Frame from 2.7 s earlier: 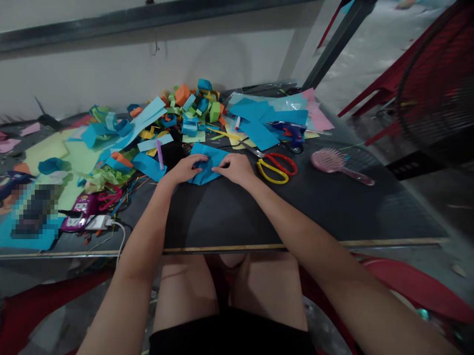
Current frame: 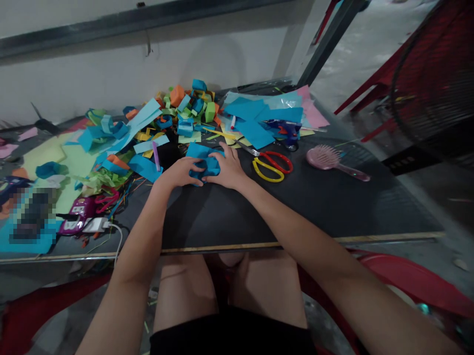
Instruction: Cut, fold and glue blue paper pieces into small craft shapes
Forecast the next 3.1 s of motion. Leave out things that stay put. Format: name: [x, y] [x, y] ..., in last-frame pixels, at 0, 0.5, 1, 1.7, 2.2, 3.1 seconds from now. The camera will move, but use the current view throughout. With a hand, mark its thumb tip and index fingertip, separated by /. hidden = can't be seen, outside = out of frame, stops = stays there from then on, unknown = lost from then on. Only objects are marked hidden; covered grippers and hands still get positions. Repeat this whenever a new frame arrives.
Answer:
creased blue paper sheet: [205, 162] [206, 163] [207, 162] [211, 161] [211, 160] [213, 147]
left hand: [201, 186]/[205, 173] [201, 185]/[205, 172] [206, 188]/[208, 170] [192, 167]/[203, 165] [206, 177]/[205, 165] [183, 144]/[177, 133]
right hand: [204, 179]/[209, 158] [218, 171]/[236, 140] [217, 173]/[214, 145] [225, 163]/[223, 135] [227, 162]/[229, 144] [232, 134]/[229, 142]

